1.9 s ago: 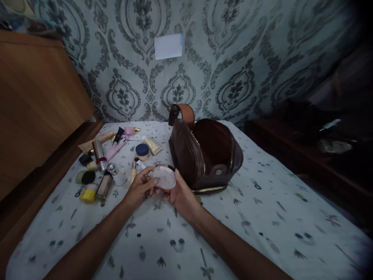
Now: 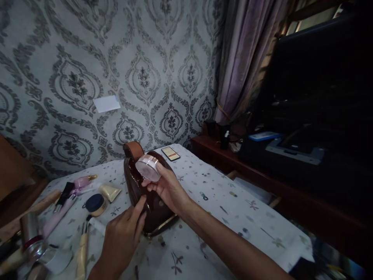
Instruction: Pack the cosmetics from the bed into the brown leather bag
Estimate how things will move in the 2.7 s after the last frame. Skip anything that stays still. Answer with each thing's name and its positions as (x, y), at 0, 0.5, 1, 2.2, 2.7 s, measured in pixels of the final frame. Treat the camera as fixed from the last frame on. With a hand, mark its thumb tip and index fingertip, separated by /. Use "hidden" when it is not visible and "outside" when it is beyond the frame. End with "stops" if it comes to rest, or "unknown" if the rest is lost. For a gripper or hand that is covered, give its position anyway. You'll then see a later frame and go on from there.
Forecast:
round pink powder compact: (148, 168) (159, 170) stops
left hand: (142, 213)/(147, 196) (149, 215)/(155, 202) (148, 218)/(159, 207) (146, 217)/(162, 206) (146, 217)/(161, 206)
right hand: (158, 162)/(145, 166) (170, 164)/(156, 166) (170, 167)/(159, 166) (169, 169)/(160, 166) (168, 170)/(160, 167)

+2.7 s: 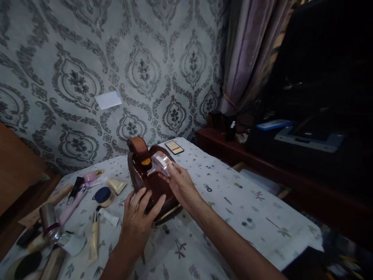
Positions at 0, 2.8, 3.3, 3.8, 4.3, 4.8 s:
round pink powder compact: (161, 163) hidden hidden (148, 178) (155, 178) (155, 178)
left hand: (149, 207)/(163, 197) (150, 209)/(164, 199) (151, 210)/(163, 199) (149, 209)/(163, 199) (150, 209)/(160, 203) (150, 208)/(158, 205)

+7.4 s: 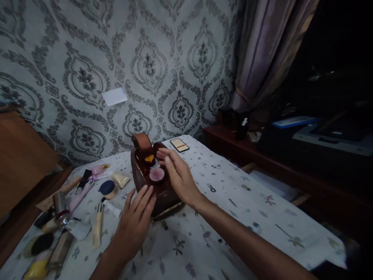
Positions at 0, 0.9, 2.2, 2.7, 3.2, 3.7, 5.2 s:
slim beige cosmetic tube: (98, 226) (98, 226) hidden hidden hidden hidden (113, 216)
left hand: (146, 209)/(156, 197) (131, 215)/(140, 205) (111, 208)/(113, 200) (105, 211)/(106, 203) (100, 215)/(105, 205) (98, 215)/(103, 203) (113, 206)/(114, 200)
right hand: (165, 156)/(157, 151) (156, 156)/(150, 155) (125, 249)/(121, 235) (128, 243)/(123, 230) (129, 243)/(123, 230) (129, 243)/(123, 230) (130, 238)/(123, 229)

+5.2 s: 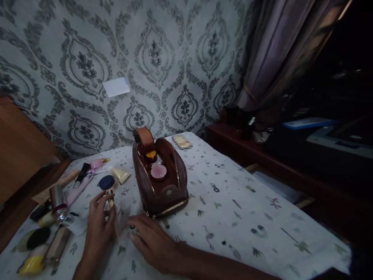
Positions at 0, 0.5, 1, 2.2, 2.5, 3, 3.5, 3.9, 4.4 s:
beige jar with navy lid: (107, 184) (107, 184) (107, 184) (110, 183) (107, 189) (112, 196) (114, 197) (115, 199) (118, 206)
slim beige cosmetic tube: (113, 214) (108, 227) (104, 223) (105, 219) stops
left hand: (113, 203)/(114, 197) (101, 206)/(102, 198) (104, 204)/(106, 202) (117, 185)/(110, 174) (109, 189)/(107, 179) (102, 190)/(115, 190) (110, 198)/(110, 185) (111, 202)/(113, 188) (115, 209)/(119, 193)
right hand: (131, 237)/(123, 227) (114, 235)/(113, 220) (118, 230)/(115, 221) (121, 227)/(115, 219) (123, 215)/(120, 197) (119, 219)/(120, 192) (121, 212)/(126, 188) (118, 214)/(126, 188) (113, 221)/(118, 201)

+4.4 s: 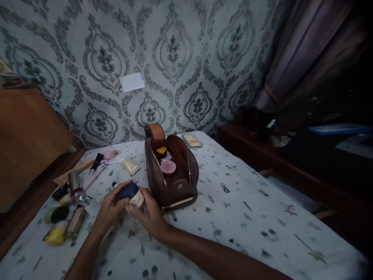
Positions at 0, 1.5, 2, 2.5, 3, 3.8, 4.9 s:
beige jar with navy lid: (131, 194) (146, 179) (180, 148) (181, 146) (180, 147) (173, 151) (165, 157)
left hand: (129, 196)/(131, 183) (147, 191)/(151, 179) (175, 190)/(173, 184) (169, 190)/(176, 188) stops
right hand: (127, 207)/(131, 190) (151, 198)/(148, 156) (186, 147)/(180, 141) (183, 147)/(183, 138) (180, 149)/(182, 137) (169, 153)/(174, 140) (157, 159)/(166, 146)

